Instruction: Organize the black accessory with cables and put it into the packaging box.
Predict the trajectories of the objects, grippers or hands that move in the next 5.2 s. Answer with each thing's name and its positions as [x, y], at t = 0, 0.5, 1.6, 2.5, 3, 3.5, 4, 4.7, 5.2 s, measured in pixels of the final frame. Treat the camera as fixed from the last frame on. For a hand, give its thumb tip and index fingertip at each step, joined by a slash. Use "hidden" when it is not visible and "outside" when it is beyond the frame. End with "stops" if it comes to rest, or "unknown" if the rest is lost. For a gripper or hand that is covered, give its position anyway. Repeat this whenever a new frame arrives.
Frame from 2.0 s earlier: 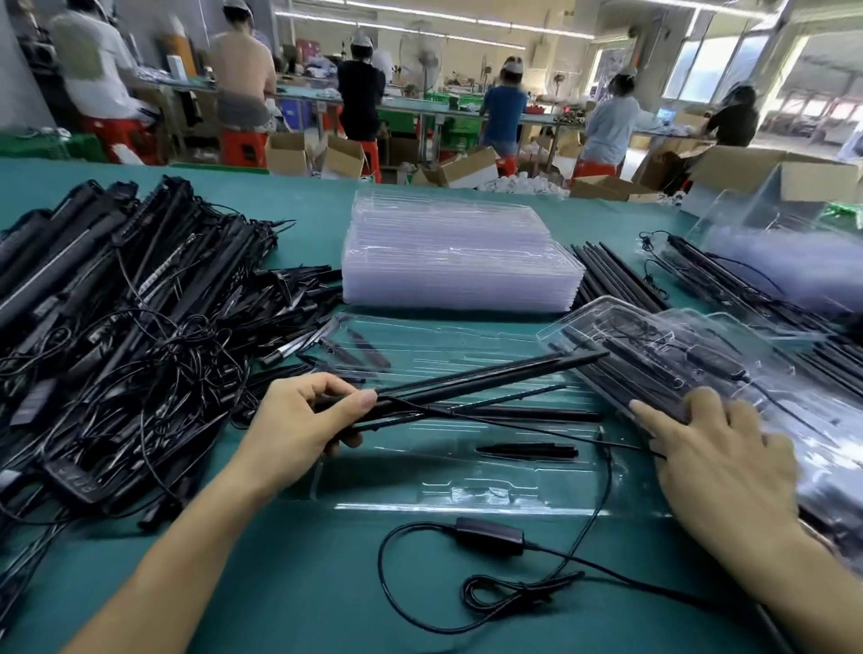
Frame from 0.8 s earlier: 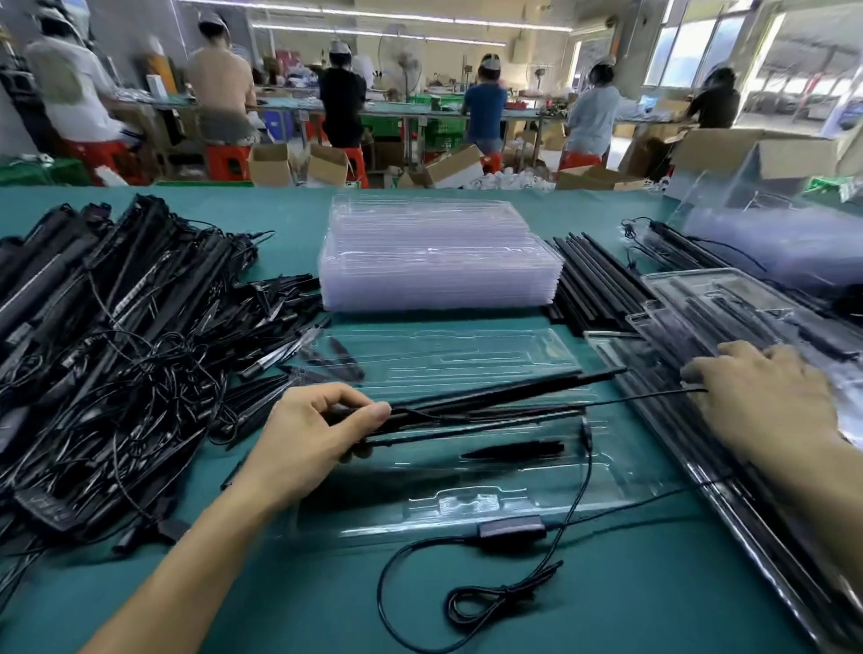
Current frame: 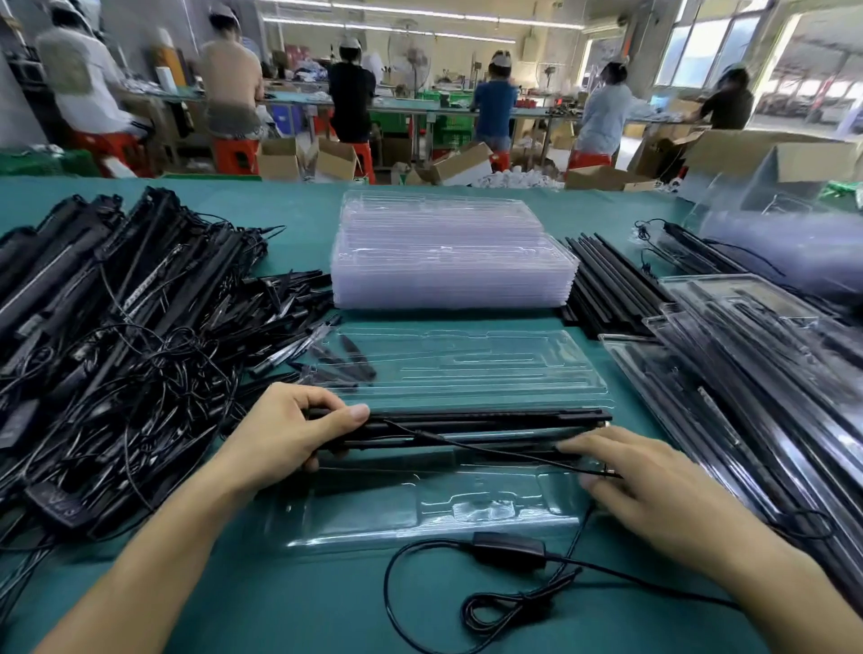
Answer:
left hand: [368, 406]/[355, 425] [373, 405]/[359, 428] [399, 453]/[399, 438] [398, 455]/[391, 461] [397, 455]/[397, 432] [448, 467]/[448, 449] [473, 558]/[474, 546] [337, 355]/[355, 356] [315, 351]/[324, 358]
right hand: [577, 474]/[550, 440] [640, 566]/[609, 552] [565, 524]/[533, 497] [536, 466]/[530, 445] [546, 469]/[535, 415] [578, 440]/[562, 413] [677, 413]/[669, 387] [537, 617]/[548, 545] outside/[501, 623]

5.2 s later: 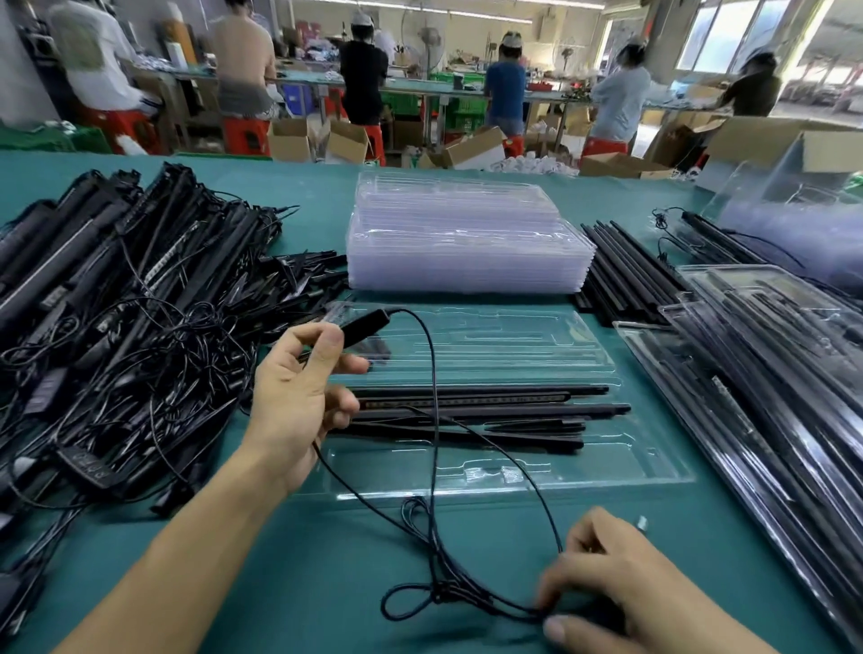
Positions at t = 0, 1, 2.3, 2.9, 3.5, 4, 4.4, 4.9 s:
left hand: [336, 327]/[344, 334] [454, 468]/[451, 406] [317, 412]/[339, 423] [456, 438]/[456, 428] [483, 465]/[482, 435] [464, 456]/[469, 452] [461, 472]/[434, 468] [492, 462]/[461, 451]
right hand: [524, 621]/[514, 592] [644, 309]/[588, 296] [556, 437]/[553, 391] [541, 428]/[531, 398] [531, 478]/[501, 465] [515, 471]/[505, 458] [507, 470]/[503, 470] [507, 479]/[502, 471]

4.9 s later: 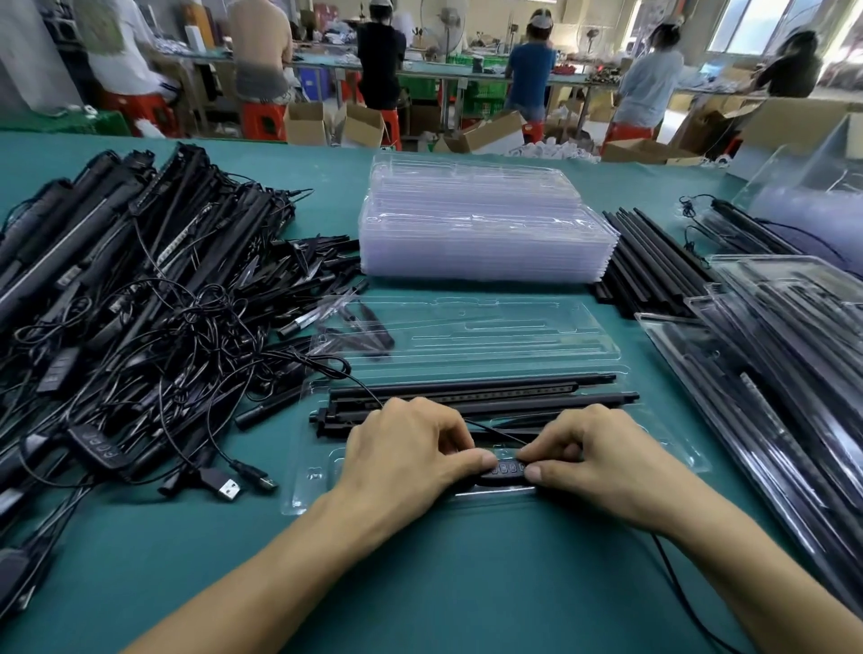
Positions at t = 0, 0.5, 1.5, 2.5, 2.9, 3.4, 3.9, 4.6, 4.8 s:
left hand: [505, 455]/[474, 442] [502, 453]/[475, 444] [562, 492]/[537, 435] [608, 427]/[576, 381] [535, 376]/[511, 392] [519, 364]/[499, 389] [511, 391]/[509, 404] [580, 436]/[564, 395] [575, 432]/[562, 393]
right hand: [521, 472]/[515, 464] [557, 477]/[554, 436] [570, 312]/[542, 322] [556, 435]/[569, 431] [647, 499]/[627, 435] [639, 527]/[633, 495] [605, 458]/[584, 442] [616, 456]/[596, 417] [610, 453]/[593, 429]

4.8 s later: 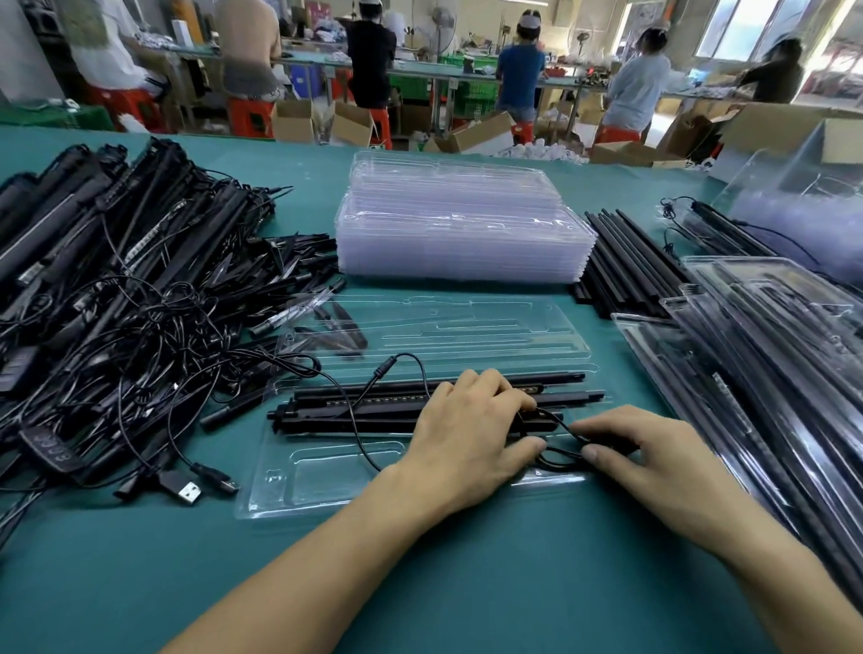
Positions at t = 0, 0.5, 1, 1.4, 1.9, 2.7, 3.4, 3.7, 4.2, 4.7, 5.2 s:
left hand: [546, 433]/[535, 393] [440, 343]/[428, 316] [462, 398]/[452, 401] [494, 443]/[469, 445] [519, 423]/[506, 425] [554, 421]/[539, 393] [545, 455]/[562, 404] [515, 422]/[548, 396] [473, 418]/[480, 405] [480, 420]/[478, 424] [498, 447]/[480, 437]
right hand: [582, 453]/[564, 429] [575, 444]/[557, 424] [580, 443]/[557, 422] [596, 450]/[577, 446] [572, 461]/[594, 455] [609, 444]/[601, 430] [553, 448]/[554, 408] [561, 447]/[556, 425] [581, 437]/[568, 430] [606, 480]/[616, 425] [597, 467]/[584, 465]

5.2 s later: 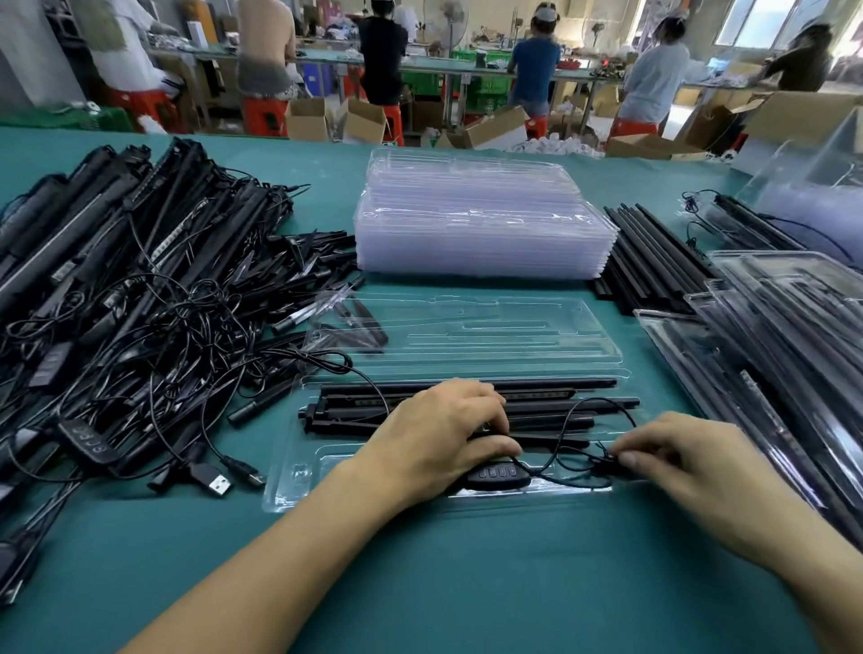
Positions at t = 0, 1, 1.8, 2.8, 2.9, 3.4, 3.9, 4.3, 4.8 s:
left hand: [520, 444]/[502, 433] [329, 368]/[337, 331] [230, 419]/[223, 411] [229, 392]/[244, 369] [304, 433]/[311, 411] [307, 441]/[297, 449] [441, 444]/[441, 413] [584, 408]/[550, 418] [569, 469]/[542, 469]
right hand: [621, 465]/[608, 462] [623, 459]/[608, 456] [612, 465]/[614, 463] [615, 468]/[622, 470] [606, 468]/[607, 466] [604, 468]/[609, 457] [647, 490]/[643, 461] [625, 466]/[617, 458] [618, 464]/[598, 398]

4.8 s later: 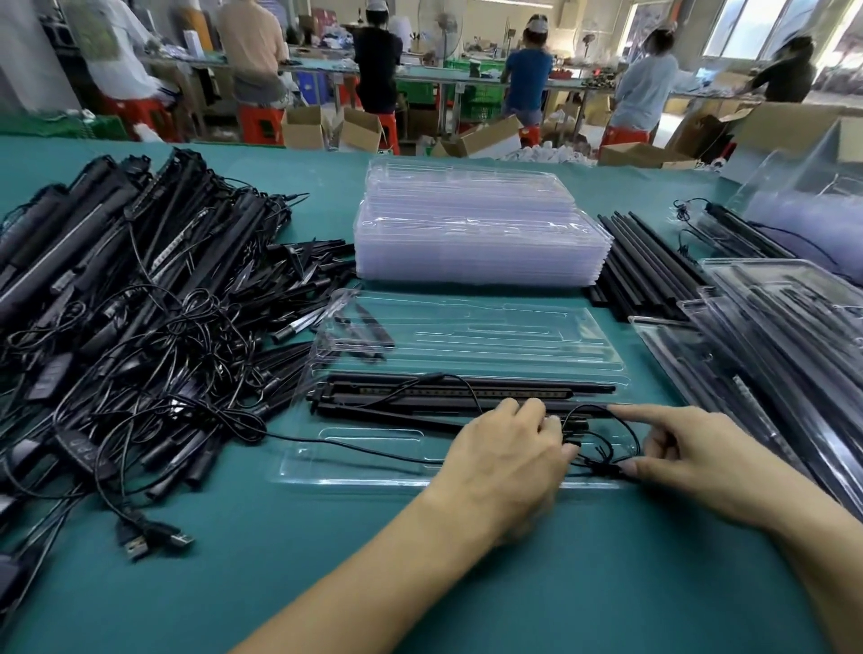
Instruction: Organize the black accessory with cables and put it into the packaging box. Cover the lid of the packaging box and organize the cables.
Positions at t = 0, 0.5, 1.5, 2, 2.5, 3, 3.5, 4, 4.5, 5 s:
clear hinged plastic packaging box: [469, 390] [469, 390] [469, 390] [469, 389] [472, 380] [475, 410] [462, 423] [463, 437] [471, 422] [482, 419]
left hand: [568, 474]/[542, 475] [560, 492]/[545, 484] [595, 461]/[579, 434] [610, 487]/[619, 439] [599, 480]/[618, 434] [599, 481]/[619, 433] [572, 470]/[582, 458] [548, 482]/[539, 456] [518, 470]/[532, 440] [532, 459]/[538, 439]
right hand: [616, 469]/[595, 404] [583, 425]/[580, 414] [591, 439]/[577, 418] [610, 367]/[604, 356] [608, 295]/[599, 309] [695, 389]/[673, 385] [650, 446]/[629, 426] [647, 444]/[642, 421] [655, 449]/[659, 472] [661, 430]/[673, 453]

